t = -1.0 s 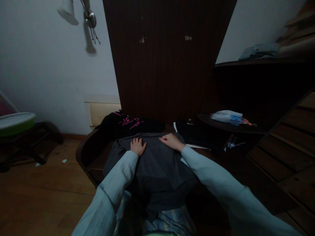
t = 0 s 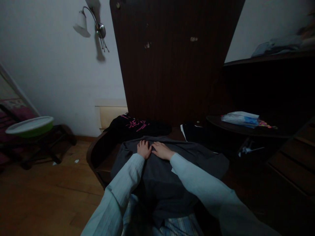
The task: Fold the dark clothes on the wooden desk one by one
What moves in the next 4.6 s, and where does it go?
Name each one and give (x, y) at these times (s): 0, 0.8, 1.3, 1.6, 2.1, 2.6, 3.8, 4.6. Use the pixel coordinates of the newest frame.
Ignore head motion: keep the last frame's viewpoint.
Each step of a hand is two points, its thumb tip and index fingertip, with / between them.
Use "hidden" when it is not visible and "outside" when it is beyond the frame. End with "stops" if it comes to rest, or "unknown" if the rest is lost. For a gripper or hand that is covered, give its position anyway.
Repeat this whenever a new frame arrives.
left hand: (151, 146)/(148, 142) (151, 145)/(143, 140) (153, 141)/(147, 136) (150, 141)/(149, 140) (150, 143)/(149, 141) (135, 158)/(134, 150) (124, 150)/(122, 148) (129, 142)/(131, 142)
right hand: (153, 152)/(152, 148) (160, 145)/(167, 140) (163, 140)/(169, 137) (164, 141)/(169, 137) (158, 144)/(158, 141) (154, 144)/(157, 140) stops

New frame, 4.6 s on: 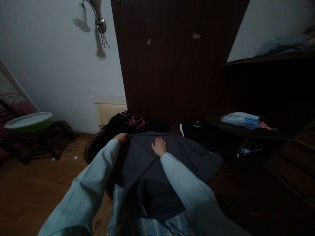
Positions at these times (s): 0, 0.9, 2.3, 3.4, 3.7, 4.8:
left hand: (127, 140)/(129, 140) (128, 139)/(128, 139) (132, 141)/(130, 139) (125, 148)/(124, 144) (144, 138)/(143, 141) (143, 140)/(140, 135)
right hand: (153, 143)/(155, 139) (146, 150)/(150, 155) (145, 152)/(144, 144) (133, 155)/(134, 147) (140, 151)/(139, 150) (183, 145)/(181, 146)

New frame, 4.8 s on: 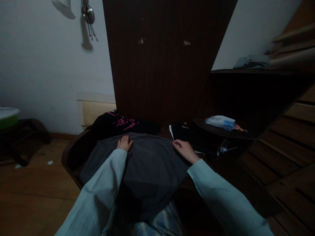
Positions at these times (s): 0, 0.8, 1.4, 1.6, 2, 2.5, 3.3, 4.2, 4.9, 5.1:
left hand: (132, 141)/(129, 136) (132, 141)/(128, 135) (130, 141)/(127, 134) (130, 141)/(132, 138) (133, 143)/(134, 141) stops
right hand: (172, 145)/(170, 146) (207, 155)/(210, 155) (215, 135)/(209, 133) (208, 142)/(201, 141) (196, 140)/(192, 134) (156, 171)/(150, 159) (161, 160)/(160, 152) (152, 160)/(150, 159) (164, 141)/(163, 141) (164, 141)/(163, 137)

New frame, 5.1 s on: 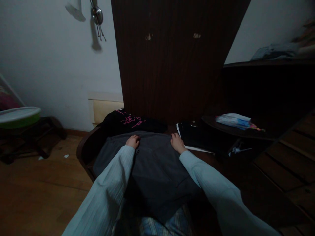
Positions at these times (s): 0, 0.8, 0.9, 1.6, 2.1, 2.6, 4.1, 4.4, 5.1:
dark gray shirt: (152, 170) (150, 169) (150, 170) (150, 170) (149, 172) (152, 171) (152, 163) (153, 164) (154, 166)
left hand: (138, 141)/(141, 139) (114, 142)/(116, 137) (114, 140)/(116, 137) (113, 142)/(115, 139) (121, 146)/(122, 141) (126, 146)/(126, 144) (164, 148)/(167, 142) (162, 145)/(164, 143) (161, 144)/(164, 141)
right hand: (171, 139)/(170, 136) (171, 139)/(168, 136) (171, 139)/(169, 136) (173, 141)/(168, 139) (167, 146)/(165, 142) (174, 140)/(172, 140) (185, 157)/(189, 164) (187, 157)/(189, 160) (193, 166)/(190, 166)

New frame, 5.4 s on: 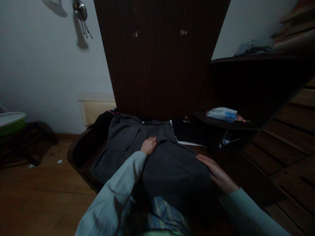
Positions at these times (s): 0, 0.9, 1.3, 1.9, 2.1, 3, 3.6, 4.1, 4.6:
left hand: (156, 142)/(157, 140) (154, 145)/(156, 142) (138, 144)/(139, 139) (133, 144)/(134, 139) (133, 145)/(134, 140) (129, 146)/(133, 142) (103, 154)/(100, 149) (94, 155)/(97, 151) (121, 155)/(124, 148)
right hand: (196, 157)/(193, 158) (188, 159)/(186, 155) (181, 152)/(182, 152) (173, 163)/(171, 152) (163, 176)/(160, 161) (165, 192)/(160, 167) (165, 145)/(163, 138) (169, 151)/(167, 149) (189, 154)/(186, 151)

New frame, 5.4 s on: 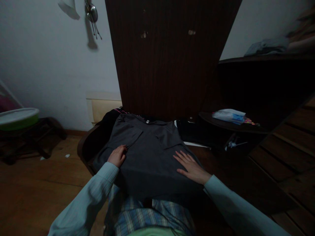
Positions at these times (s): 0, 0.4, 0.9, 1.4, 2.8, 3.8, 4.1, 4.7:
left hand: (122, 155)/(127, 152) (125, 154)/(128, 147) (105, 156)/(104, 153) (99, 155)/(100, 153) (98, 156)/(94, 160) (95, 157)/(97, 156) (100, 156)/(96, 157) (143, 151)/(144, 146)
right hand: (177, 170)/(173, 156) (179, 165)/(178, 153) (199, 158)/(197, 158) (198, 161)/(203, 166) (200, 168)/(201, 163) (201, 167)/(204, 165) (201, 170)/(202, 164) (164, 157)/(163, 148)

